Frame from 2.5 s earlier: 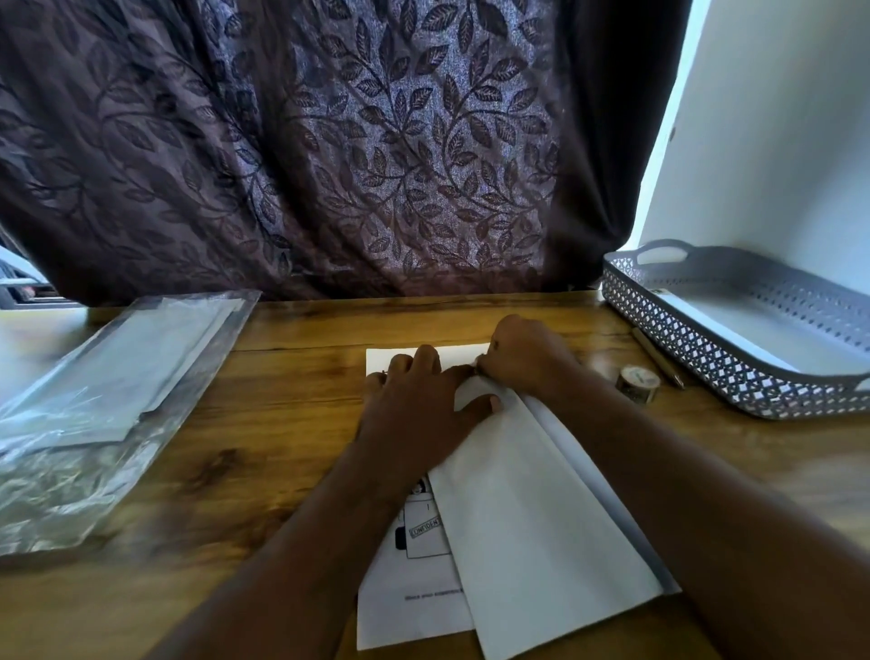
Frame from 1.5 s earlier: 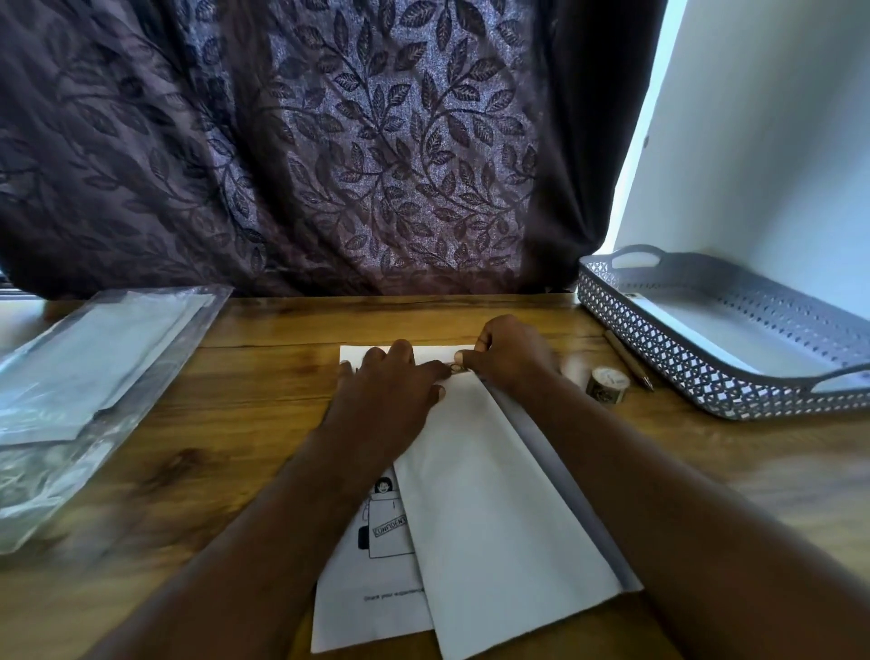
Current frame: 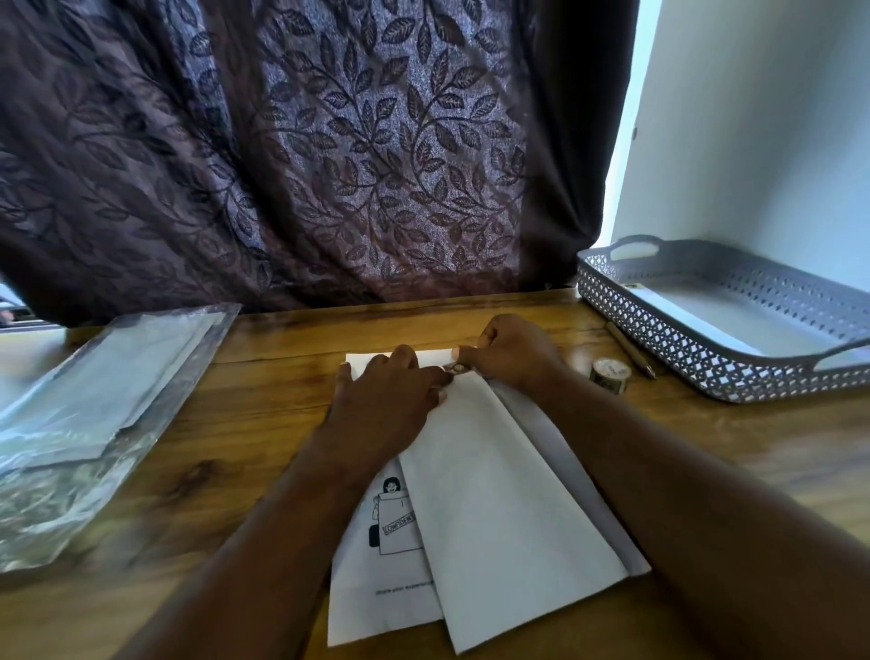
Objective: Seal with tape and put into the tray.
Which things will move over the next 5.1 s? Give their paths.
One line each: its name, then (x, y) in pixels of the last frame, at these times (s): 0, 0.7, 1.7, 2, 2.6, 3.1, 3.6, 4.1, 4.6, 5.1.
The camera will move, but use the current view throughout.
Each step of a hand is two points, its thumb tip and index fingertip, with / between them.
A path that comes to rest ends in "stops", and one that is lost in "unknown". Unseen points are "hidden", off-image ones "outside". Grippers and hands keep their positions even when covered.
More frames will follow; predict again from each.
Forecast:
white envelope with patterned tape: (496, 501) (498, 502) (498, 487) (502, 496) (496, 447) (501, 406) (425, 354) (463, 327) (792, 262) (731, 301)
left hand: (443, 386)/(448, 369) (473, 401)/(447, 375) (469, 402)/(441, 352) (468, 404)/(432, 330) (391, 321)/(373, 307) (453, 351)/(463, 350) (378, 327)/(386, 319) (437, 334)/(439, 327) (735, 386)/(708, 369) (848, 464)/(817, 421)
right hand: (449, 347)/(482, 354) (452, 366)/(474, 350) (467, 342)/(484, 349) (476, 398)/(493, 360) (483, 363)/(503, 382) (510, 325)/(511, 350) (481, 391)/(468, 373) (559, 345)/(560, 352) outside/(867, 287) (781, 287)/(821, 287)

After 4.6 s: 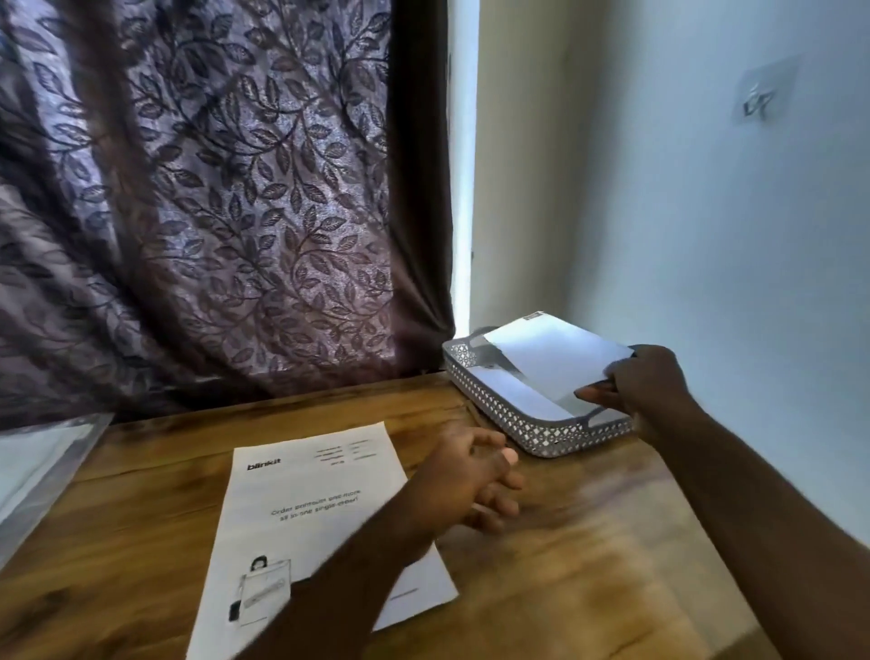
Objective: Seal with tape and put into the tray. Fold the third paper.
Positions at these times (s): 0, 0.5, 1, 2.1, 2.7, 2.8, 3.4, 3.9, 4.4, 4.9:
white envelope with patterned tape: (560, 354) (537, 381) (520, 392) stops
printed Blinkit paper sheet: (315, 517) (315, 517) (315, 517) (320, 537) (317, 520) (307, 519) (310, 517) (307, 545) (307, 565) (309, 571)
left hand: (514, 449)/(505, 438) (590, 495)/(576, 466) (586, 504)/(572, 460) (229, 459)/(234, 470) (236, 449)/(233, 462) (227, 441)/(229, 451) (232, 461)/(236, 441) (228, 454)/(241, 457) (277, 473)/(278, 471) (285, 474)/(286, 474)
right hand: (607, 377)/(603, 369) (567, 369)/(584, 369) (565, 386)/(568, 379) (379, 459)/(384, 453) (367, 452)/(381, 421) (374, 444)/(387, 410) (390, 424)/(379, 423) (369, 444)/(369, 435) (344, 446)/(333, 428) (336, 457)/(335, 462)

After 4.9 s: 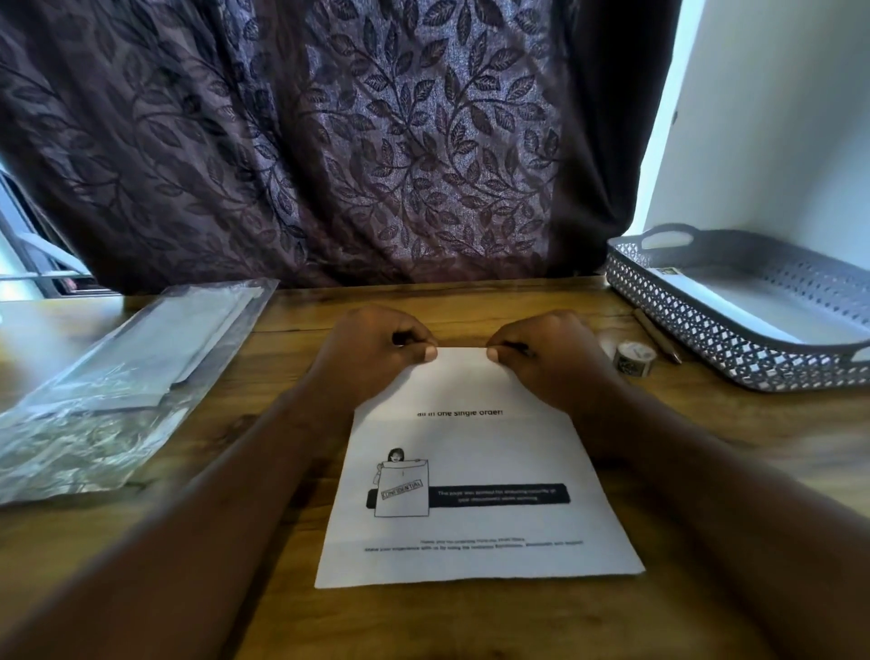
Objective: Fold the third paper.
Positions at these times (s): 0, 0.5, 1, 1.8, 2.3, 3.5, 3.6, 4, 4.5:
printed Blinkit paper sheet: (465, 452) (448, 448) (420, 458) (459, 425) (452, 393) (453, 390) (453, 390) (460, 395) (471, 416)
left hand: (434, 353)/(438, 352) (420, 350)/(421, 350) (472, 351)/(473, 347) (387, 339)/(379, 344) (357, 303)/(364, 316) (380, 327)/(394, 333) (389, 342)/(397, 329) (406, 344)/(409, 337) (448, 356)/(449, 356)
right hand: (489, 344)/(486, 350) (519, 351)/(513, 349) (484, 348)/(484, 347) (529, 328)/(532, 332) (521, 336)/(513, 326) (525, 340)/(514, 340) (519, 351)/(513, 337) (520, 343)/(514, 326) (492, 349)/(483, 343)

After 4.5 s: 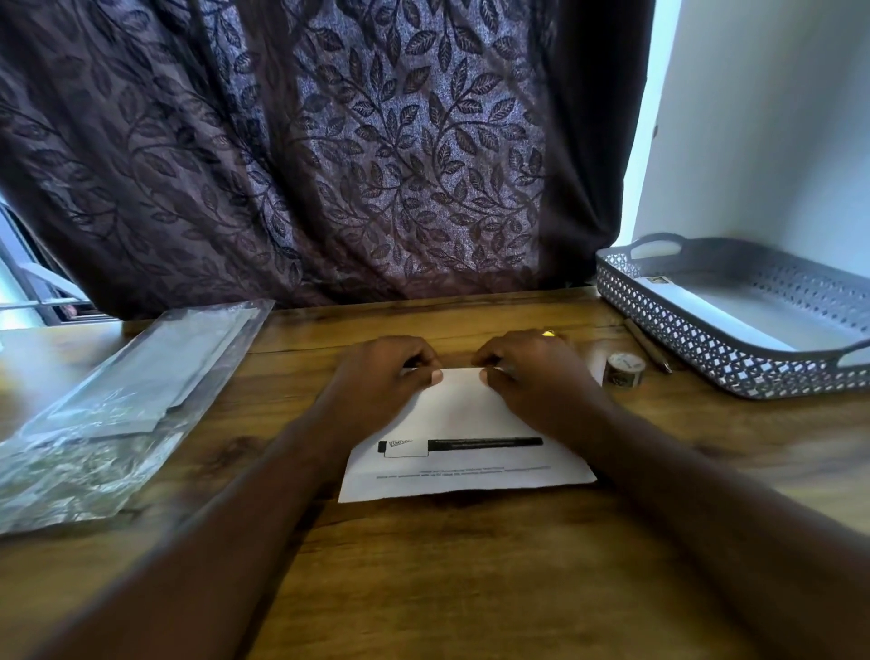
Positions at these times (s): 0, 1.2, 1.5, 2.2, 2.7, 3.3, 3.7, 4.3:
printed Blinkit paper sheet: (462, 431) (435, 423) (426, 452) (443, 414) (451, 405) (455, 385) (441, 365) (429, 352)
left hand: (439, 372)/(439, 372) (410, 365)/(408, 369) (461, 373)/(460, 373) (400, 358)/(401, 364) (376, 353)/(375, 362) (368, 330)/(384, 330) (368, 338)/(382, 325) (356, 330)/(366, 318)
right hand: (481, 363)/(472, 357) (498, 368)/(496, 370) (473, 378)/(468, 377) (508, 349)/(502, 348) (522, 341)/(517, 342) (525, 334)/(534, 342) (536, 326)/(520, 332) (539, 350)/(508, 313)

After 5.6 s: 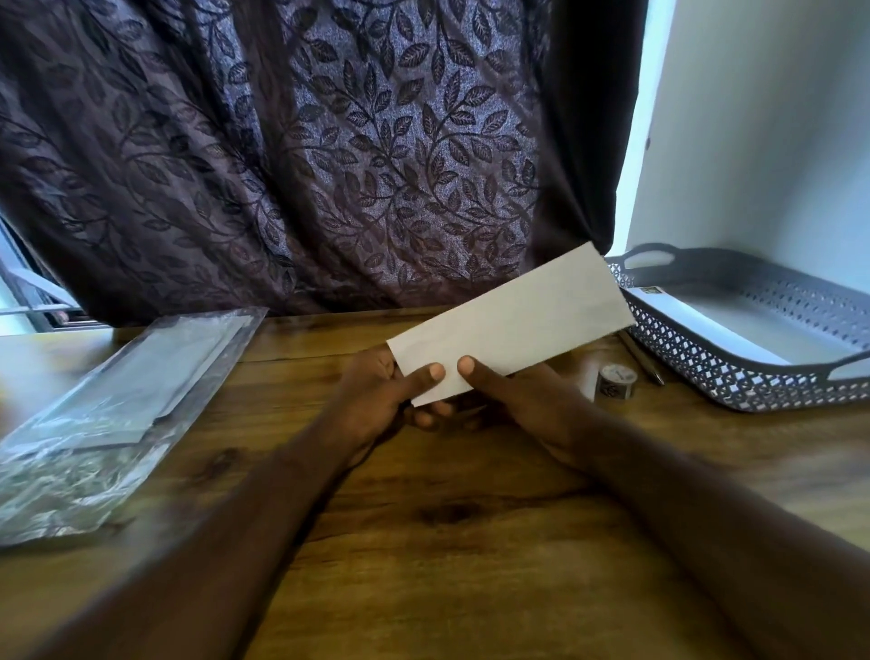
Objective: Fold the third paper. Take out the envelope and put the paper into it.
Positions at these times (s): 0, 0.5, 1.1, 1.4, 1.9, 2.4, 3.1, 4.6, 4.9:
printed Blinkit paper sheet: (514, 325) (495, 327) (444, 337) (419, 314) (415, 329) (423, 327) (445, 391) stops
left hand: (442, 368)/(443, 341) (433, 369)/(433, 338) (373, 350)/(379, 343) (421, 340)/(426, 318) (374, 322)/(379, 312) (337, 312)/(348, 307) (385, 380)/(378, 360) outside outside
right hand: (466, 360)/(455, 341) (499, 325)/(496, 314) (519, 333)/(504, 336) (484, 351)/(474, 355) (476, 364)/(464, 367) (490, 351)/(477, 357) (514, 366)/(525, 342) outside (5, 507)/(22, 473)

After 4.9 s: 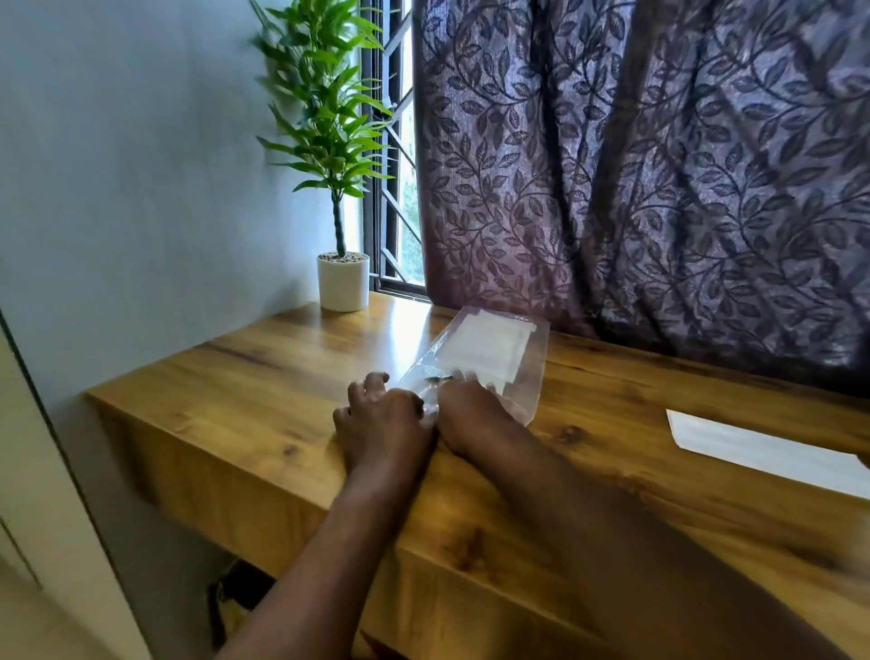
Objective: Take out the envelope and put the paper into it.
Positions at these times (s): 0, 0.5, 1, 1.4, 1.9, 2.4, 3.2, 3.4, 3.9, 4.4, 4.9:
white envelope with yellow flap strip: (478, 351) (478, 351) (469, 356) (448, 355) (547, 289) (671, 343) (693, 404) (695, 440) (671, 450) (663, 443) (652, 450)
left hand: (435, 407)/(420, 400) (429, 401)/(415, 394) (433, 404)/(385, 356) (433, 403)/(383, 353) (427, 401)/(397, 378) (659, 302)/(645, 273) (638, 365)/(631, 344) (631, 364)/(622, 356) (665, 395)/(639, 405) (644, 379)/(629, 405) (662, 390)/(633, 416)
right hand: (438, 406)/(434, 387) (438, 402)/(437, 393) (444, 407)/(448, 401) (456, 343)/(454, 342) (644, 203)/(641, 202) (780, 231)/(773, 223) (862, 436)/(868, 414) outside (852, 435)/(859, 420) (864, 454)/(854, 401) (854, 456)/(849, 417)

